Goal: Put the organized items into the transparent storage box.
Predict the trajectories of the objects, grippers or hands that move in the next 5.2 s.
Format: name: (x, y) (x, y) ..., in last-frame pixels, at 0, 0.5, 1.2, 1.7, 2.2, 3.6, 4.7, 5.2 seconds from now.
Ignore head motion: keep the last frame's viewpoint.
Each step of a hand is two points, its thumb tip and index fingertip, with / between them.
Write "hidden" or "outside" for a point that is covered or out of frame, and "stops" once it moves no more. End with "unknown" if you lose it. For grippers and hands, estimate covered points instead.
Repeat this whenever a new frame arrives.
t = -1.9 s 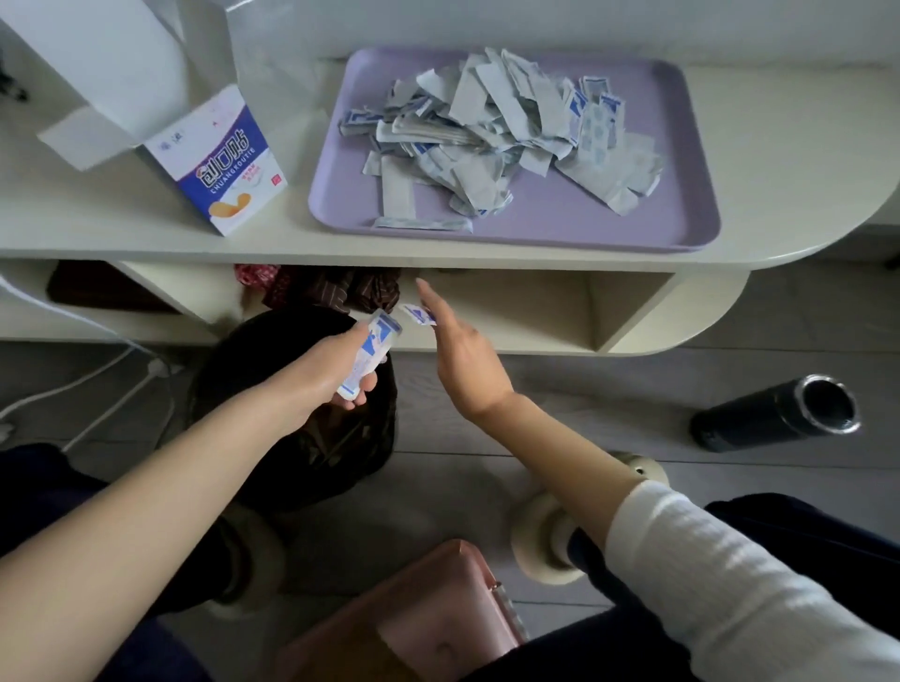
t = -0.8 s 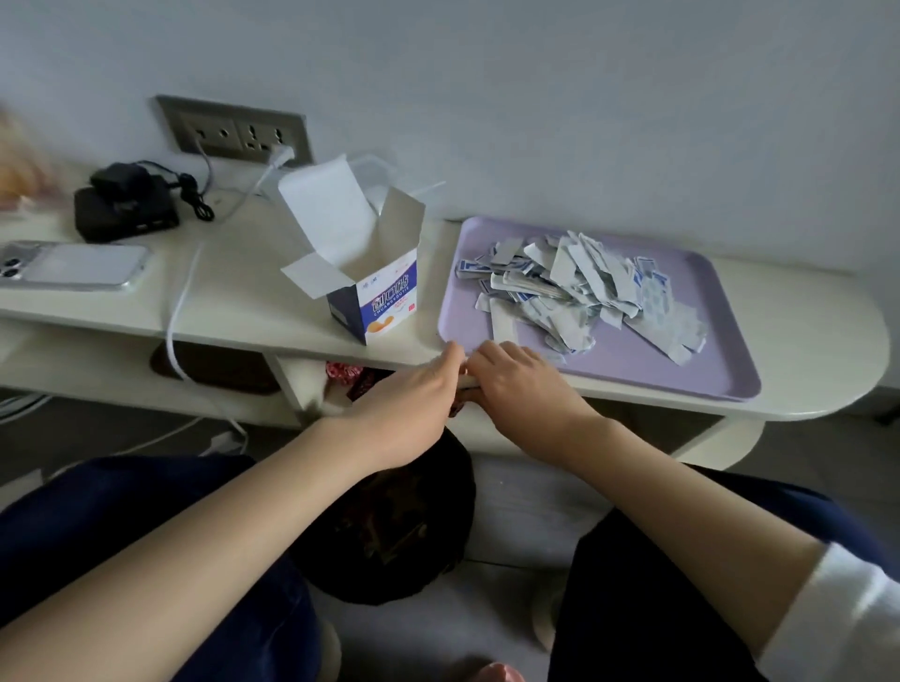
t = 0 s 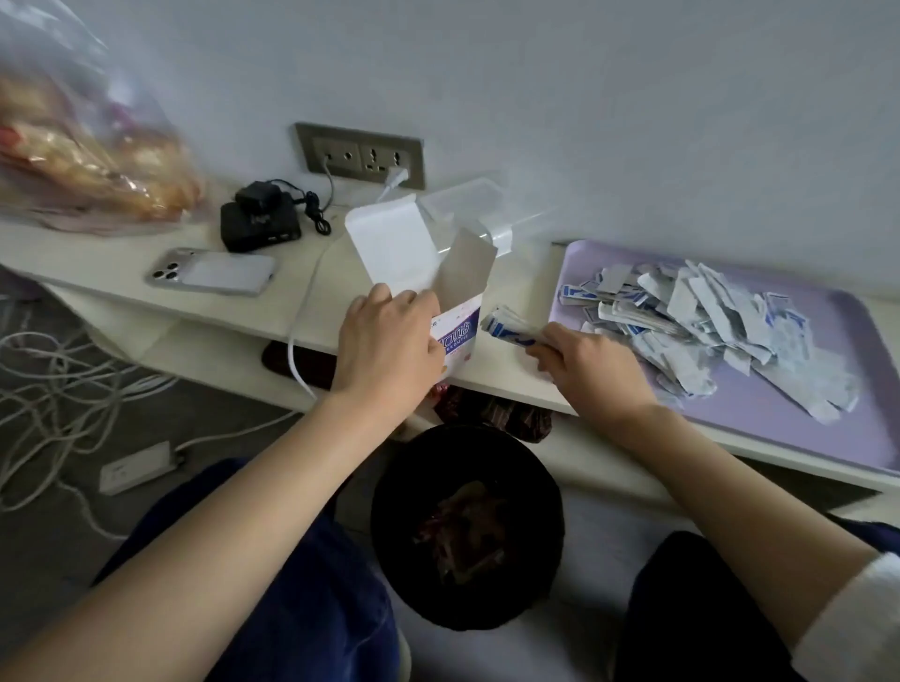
blue and white bandage carton: (444, 319) (383, 288) (365, 295) (365, 295) (365, 295) (365, 295) (375, 258) (344, 262)
transparent lidded storage box: (481, 239) (481, 239) (481, 239) (481, 239) (481, 239) (481, 239) (481, 239) (474, 257)
stack of blue and white bandages: (517, 330) (505, 328) (485, 364) (478, 352) (482, 359) (519, 242) (478, 189) (487, 168)
left hand: (422, 323)/(424, 313) (363, 299)/(361, 285) (473, 371)/(464, 335) (448, 365)/(456, 349) (462, 362)/(470, 347) (405, 288)/(441, 245) (350, 273)/(362, 253) (445, 271)/(440, 218)
right hand: (531, 340)/(543, 343) (517, 345)/(530, 351) (510, 370)/(521, 366) (497, 362)/(481, 341) (491, 363)/(489, 365) (510, 247)/(506, 234) (478, 185)/(462, 192) (488, 161)/(476, 167)

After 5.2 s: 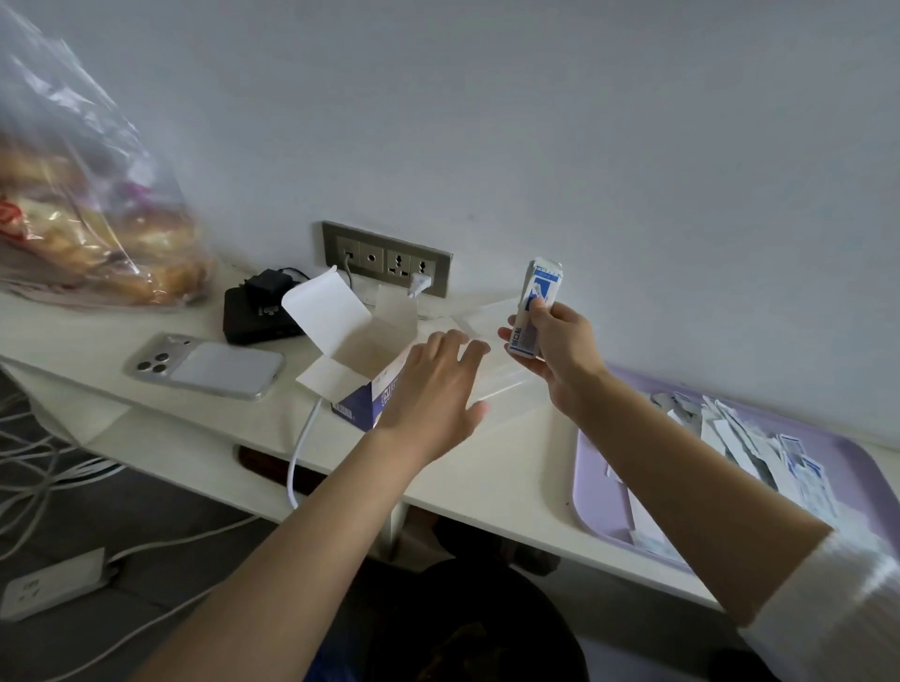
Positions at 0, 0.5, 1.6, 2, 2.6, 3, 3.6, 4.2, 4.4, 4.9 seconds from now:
transparent lidded storage box: (495, 373) (490, 380) (492, 393) (495, 403) (487, 399) (494, 392) stops
stack of blue and white bandages: (534, 307) (551, 275) hidden hidden hidden (432, 411) stops
small stack of blue and white bandages: hidden hidden hidden hidden hidden hidden hidden (654, 427) (646, 443) (643, 483)
left hand: (480, 401)/(477, 344) (449, 276)/(446, 268) (436, 386)/(431, 371) (441, 380)/(424, 370) (434, 391)/(424, 372) (543, 475)/(572, 459) (642, 481)/(635, 475) (655, 434)/(634, 465) (652, 443)/(639, 460) (618, 468)/(631, 463)
right hand: (535, 299)/(521, 301) (554, 268)/(536, 276) (447, 401)/(454, 403) (433, 391)/(455, 413) (455, 364)/(453, 360) (604, 470)/(606, 460) (690, 479)/(683, 447) (693, 457)/(685, 457) (675, 471)/(657, 461) (663, 503)/(674, 500)

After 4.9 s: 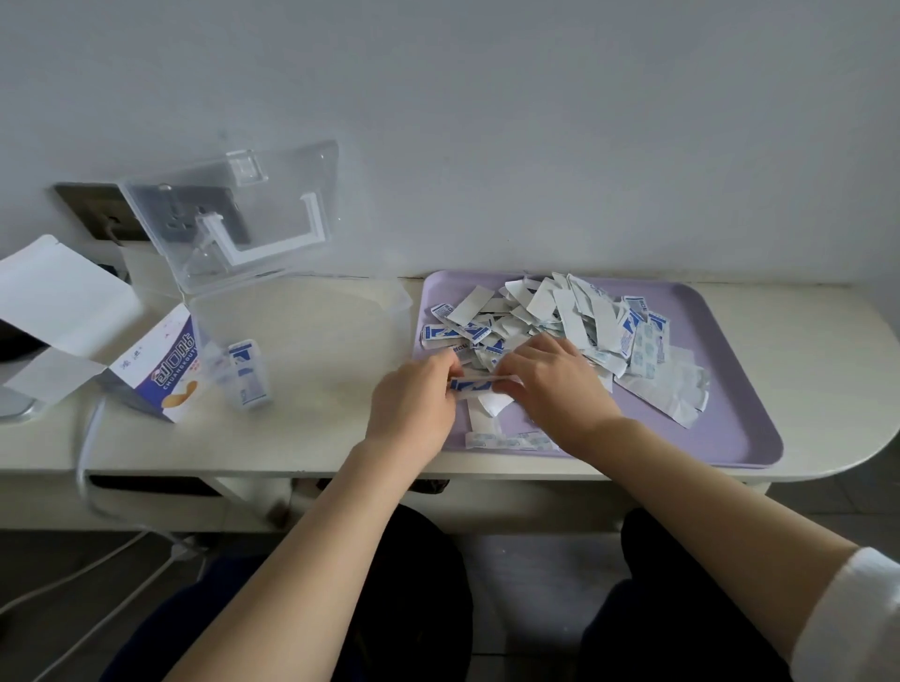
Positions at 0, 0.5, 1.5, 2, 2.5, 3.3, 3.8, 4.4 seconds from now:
small stack of blue and white bandages: (474, 384) (469, 394) (470, 396) (463, 386) (435, 396) (436, 468) (377, 483) (284, 426)
left hand: (444, 377)/(458, 368) (435, 406)/(445, 379) (431, 417)/(442, 383) (437, 386)/(445, 399) (423, 390)/(432, 392) (438, 457)/(438, 488) (355, 452)/(344, 459) (249, 396)/(252, 385)
right hand: (499, 398)/(508, 392) (477, 400)/(463, 378) (509, 410)/(468, 367) (484, 379)/(478, 383) (464, 393)/(452, 395) (473, 461)/(450, 433) (375, 469)/(378, 484) (285, 421)/(272, 417)

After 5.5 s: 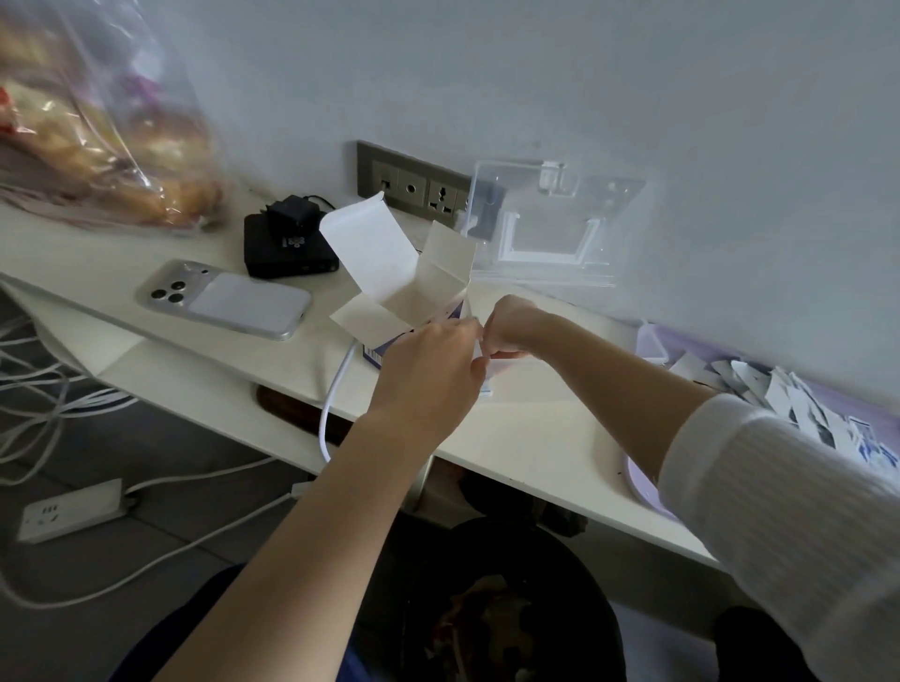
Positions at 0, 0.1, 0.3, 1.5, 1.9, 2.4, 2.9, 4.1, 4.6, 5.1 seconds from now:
small stack of blue and white bandages: (487, 368) (488, 369) (488, 370) (469, 356) stops
stack of pale wrapped bandages: hidden hidden hidden hidden hidden hidden (752, 421) (704, 431) (696, 475) (690, 468)
left hand: (478, 333)/(478, 326) (478, 336)/(479, 322) (482, 344)/(483, 319) (608, 480)/(607, 456) (602, 479)/(636, 440) (625, 475)/(635, 449) (634, 480)/(631, 449) (685, 424)/(683, 411) (703, 507)/(686, 435) (677, 495)/(690, 430)
right hand: (487, 348)/(500, 341) (488, 346)/(504, 344) (493, 342)/(508, 347) (730, 490)/(722, 438) (743, 469)/(754, 424) (708, 448)/(739, 432) (786, 428)/(774, 443) (731, 430)/(717, 428) (716, 519)/(703, 439) (684, 488)/(686, 421)

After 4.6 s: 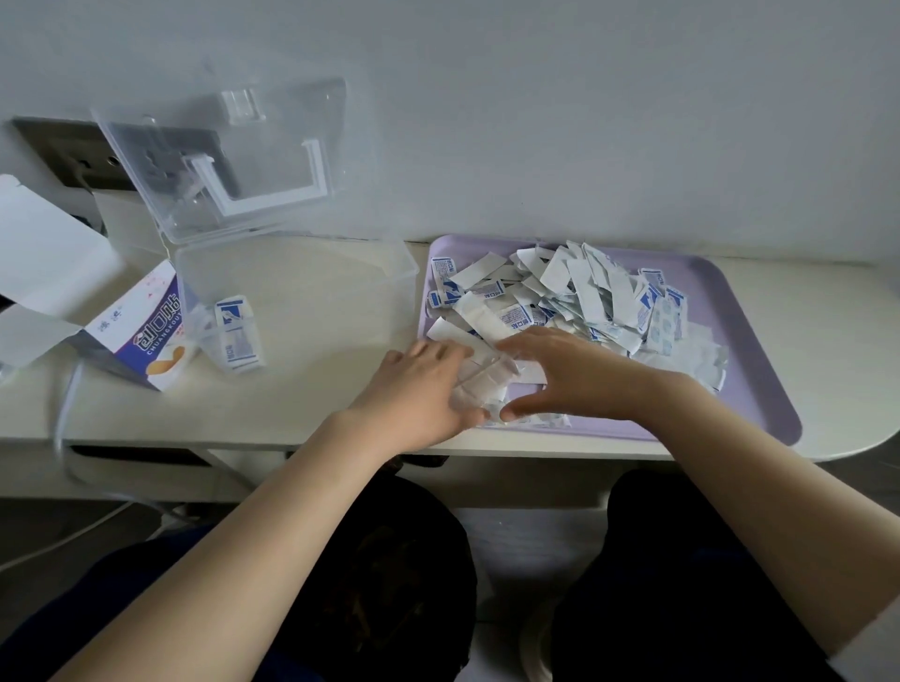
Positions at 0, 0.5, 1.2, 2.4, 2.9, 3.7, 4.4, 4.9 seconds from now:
stack of pale wrapped bandages: (482, 377) (482, 371) (466, 377) (482, 371) (489, 382) (485, 360) (485, 364) (467, 350)
left hand: (490, 406)/(473, 341) (472, 401)/(475, 334) (468, 384)/(469, 345) (456, 368)/(475, 354) (467, 392)/(472, 370) (447, 360)/(463, 344) (460, 387)/(467, 349) (436, 363)/(450, 351)
right hand: (497, 414)/(488, 339) (474, 393)/(471, 326) (467, 390)/(468, 350) (498, 379)/(488, 367) (517, 378)/(494, 363) (470, 348)/(473, 366) (506, 383)/(471, 339) (466, 353)/(468, 349)

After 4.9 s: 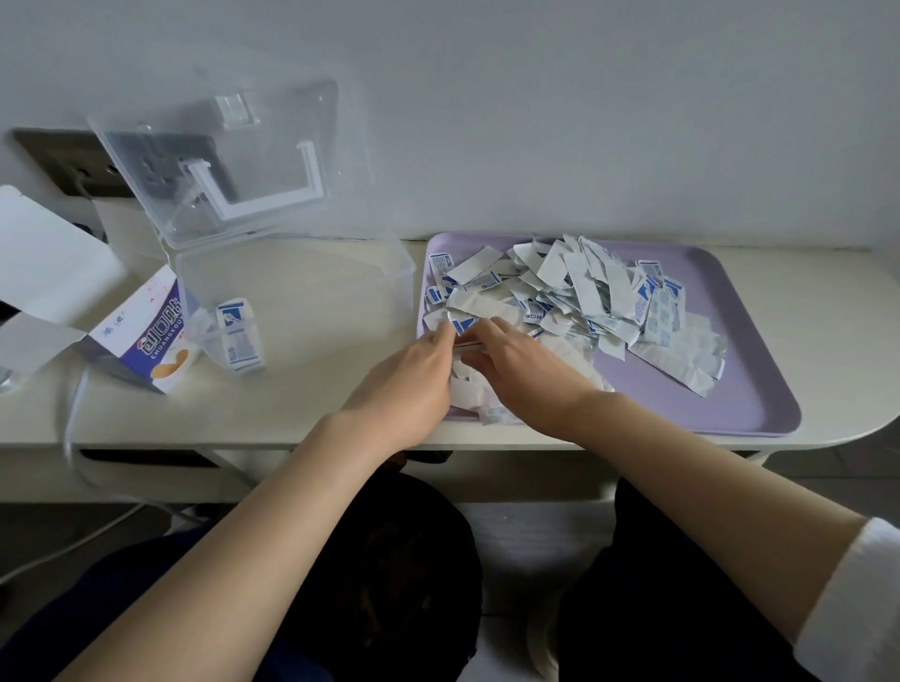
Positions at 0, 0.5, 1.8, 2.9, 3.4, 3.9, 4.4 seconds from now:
stack of pale wrapped bandages: (465, 346) (429, 351) (256, 241) (266, 345) (271, 344) (242, 330) (242, 330)
bunch of white wrapped bandages: hidden (460, 390) (460, 390) (460, 390) (460, 390) (460, 390) (485, 393)
left hand: (436, 360)/(449, 347) (401, 356)/(397, 384) (199, 324)/(206, 299) (200, 325)/(207, 326) (199, 322)/(208, 323) (286, 324)/(297, 306) (475, 415)/(477, 367)
right hand: (465, 348)/(467, 345) (465, 348)/(440, 355) (239, 230)/(276, 259) (251, 320)/(244, 325) (253, 311)/(256, 322) (343, 263)/(336, 252) (479, 436)/(464, 359)

